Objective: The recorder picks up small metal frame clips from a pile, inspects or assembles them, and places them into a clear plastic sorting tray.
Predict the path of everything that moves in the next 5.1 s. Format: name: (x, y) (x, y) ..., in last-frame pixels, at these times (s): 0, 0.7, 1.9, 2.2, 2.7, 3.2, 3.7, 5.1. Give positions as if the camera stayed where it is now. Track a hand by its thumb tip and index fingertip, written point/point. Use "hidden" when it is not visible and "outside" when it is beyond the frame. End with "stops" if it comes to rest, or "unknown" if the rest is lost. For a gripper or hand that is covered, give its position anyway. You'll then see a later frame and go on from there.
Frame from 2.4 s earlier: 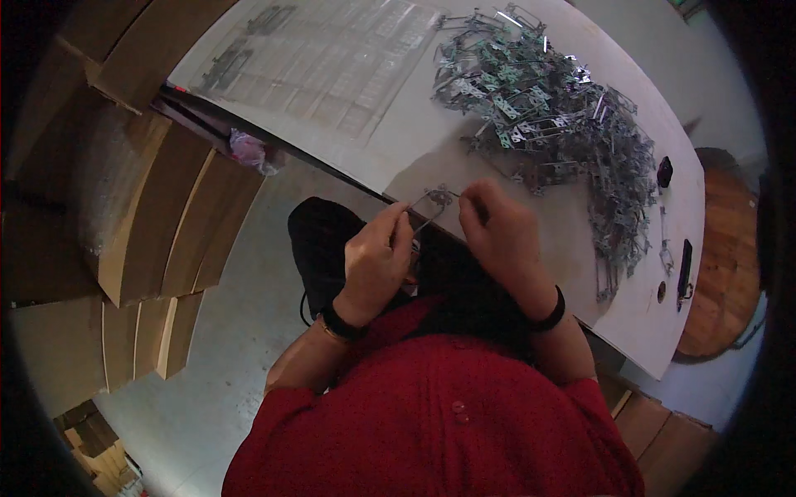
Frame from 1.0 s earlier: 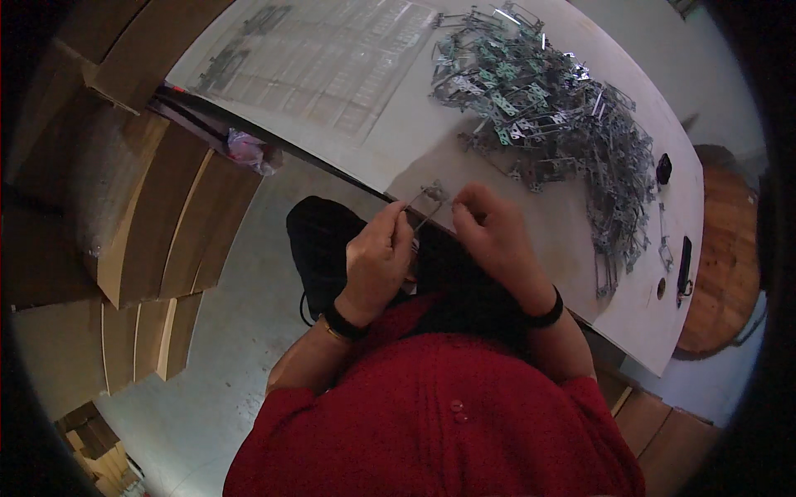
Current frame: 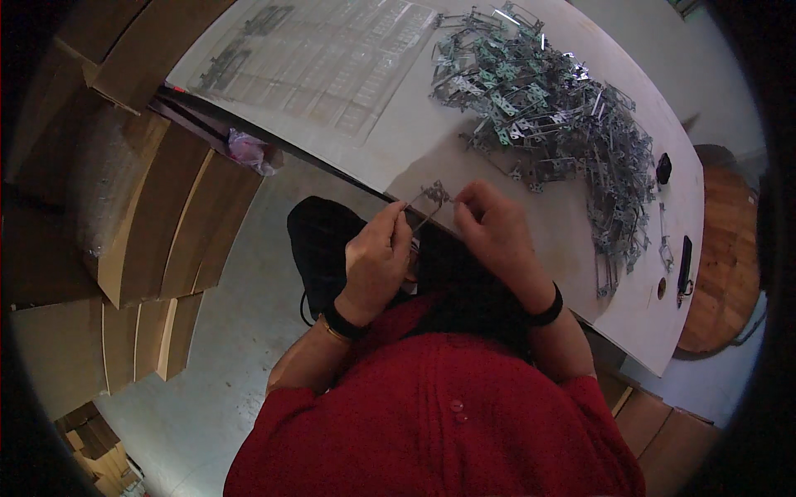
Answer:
metal frame clip: (424, 206) (429, 150) (445, 137) (450, 138) (454, 139) (438, 147) (403, 177) (409, 182)
thin metal pin tool: (451, 201) (462, 190) (458, 197) (458, 196) (459, 194) (463, 193) (452, 181) (441, 173)
left hand: (404, 216)/(403, 204) (415, 154)/(412, 146) (437, 136)/(434, 129) (441, 141)/(440, 128) (453, 152)/(442, 141) (451, 128)/(430, 119) (390, 167)/(380, 167) (390, 189)/(381, 178)
right hand: (462, 205)/(464, 199) (473, 199)/(476, 193) (468, 203)/(471, 198) (469, 204)/(472, 199) (469, 203)/(472, 196) (474, 202)/(478, 197) (464, 190)/(469, 185) (446, 184)/(454, 182)

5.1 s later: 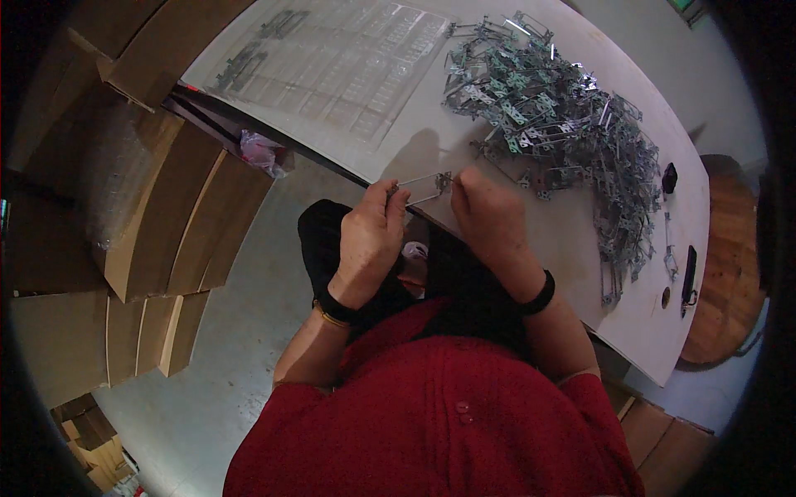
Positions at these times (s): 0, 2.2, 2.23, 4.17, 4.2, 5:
left hand: (402, 194)/(393, 182) (402, 194)/(395, 183) (401, 195)/(394, 184) (401, 203)/(394, 195) stops

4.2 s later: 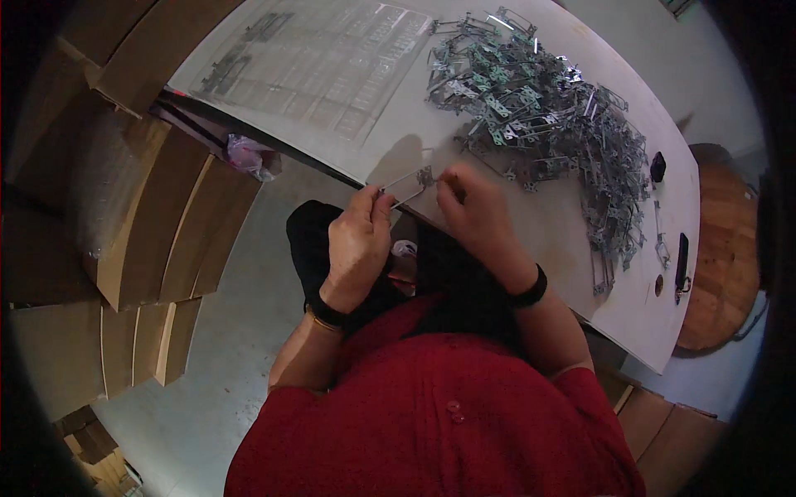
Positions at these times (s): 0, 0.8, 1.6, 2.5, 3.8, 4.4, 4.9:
metal frame clip: (405, 188) (405, 190) (403, 189) (400, 192) (388, 198) (390, 191) (407, 147)
thin metal pin tool: (434, 181) (431, 188) (434, 187) (428, 190) (421, 188) (435, 183) (473, 187)
left hand: (386, 200)/(380, 193) (388, 202)/(382, 196) (386, 203)/(381, 197) (385, 201)/(381, 193) (364, 215)/(365, 207) (364, 204)/(366, 196) (392, 174)/(401, 147)
right hand: (441, 188)/(446, 183) (441, 190)/(444, 188) (444, 189)/(445, 189) (440, 193)/(441, 189) (428, 195)/(432, 190) (447, 190)/(449, 191) (480, 192)/(481, 195)

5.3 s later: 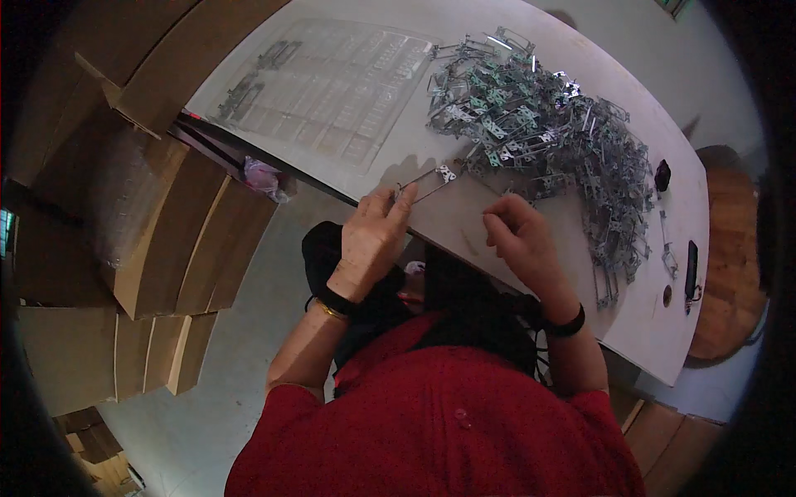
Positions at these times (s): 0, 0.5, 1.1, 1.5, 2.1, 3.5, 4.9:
metal frame clip: (425, 183) (422, 189) (406, 184) (262, 60) (263, 43) (276, 44) (274, 51)
left hand: (400, 214)/(410, 187) (402, 203)/(406, 182) (387, 202)/(383, 192) (257, 77)/(252, 81) (254, 55)/(249, 59) (264, 52)/(262, 51) (342, 27)/(338, 24)
right hand: (488, 218)/(489, 218) (497, 216)/(497, 218) (493, 223)/(495, 224) (483, 230)/(485, 232) (486, 234)/(485, 237) (488, 246)/(487, 248) (483, 239)/(481, 247)

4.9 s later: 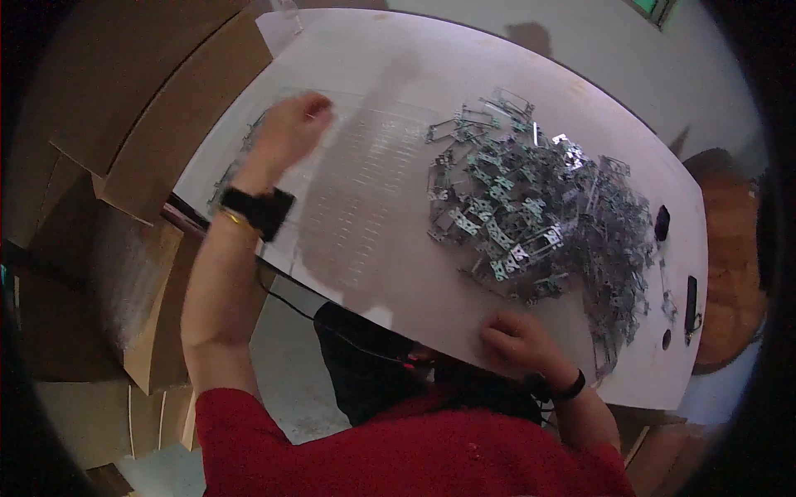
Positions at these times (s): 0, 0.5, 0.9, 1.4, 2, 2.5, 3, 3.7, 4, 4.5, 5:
metal frame clip: (438, 178) (443, 170) (437, 185) (408, 318) (406, 326) stops
thin metal pin tool: hidden hidden hidden (457, 334) (424, 317) stops
left hand: (328, 114)/(324, 107) (448, 194)/(435, 183) (445, 211)/(431, 199) (388, 335)/(402, 329) (388, 337)/(398, 343) stops
right hand: (488, 335)/(487, 339) (484, 329)/(481, 332) (478, 331)/(474, 334) (472, 340)/(473, 334) (439, 319)/(439, 315) (434, 312)/(433, 311) (433, 314)/(433, 311) (434, 317)/(430, 314) (434, 315)/(431, 311) (436, 319)/(432, 315) (437, 319)/(433, 318)

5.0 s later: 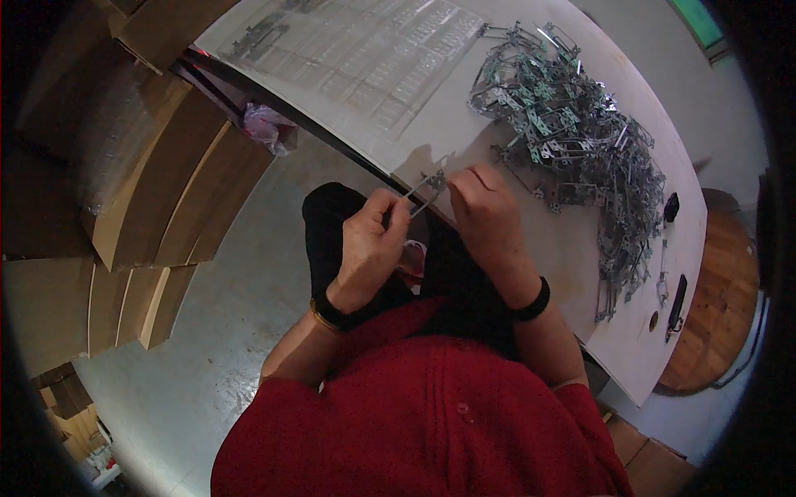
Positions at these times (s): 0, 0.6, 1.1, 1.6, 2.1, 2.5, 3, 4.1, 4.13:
metal frame clip: (423, 195) (425, 198) (425, 198) (425, 197) (424, 199) (423, 199) (422, 200) (430, 174) (432, 171)
thin metal pin tool: (445, 180) (451, 181) (448, 186) (455, 189) (450, 188) (455, 189) (449, 189) (465, 189) (466, 188)
left hand: (405, 202)/(403, 213) (408, 203)/(407, 216) (408, 205)/(407, 218) (407, 206)/(406, 220) (407, 207)/(407, 221) (404, 208)/(404, 221) (405, 208)/(404, 222) (414, 182)/(411, 198) (419, 176)/(415, 191)
right hand: (460, 191)/(458, 187) (462, 189)/(463, 184) (457, 193)/(462, 192) (466, 195)/(470, 191) (461, 195)/(463, 191) (463, 194)/(464, 192) (458, 196)/(459, 192) (475, 196)/(477, 194) (477, 196)/(478, 194)

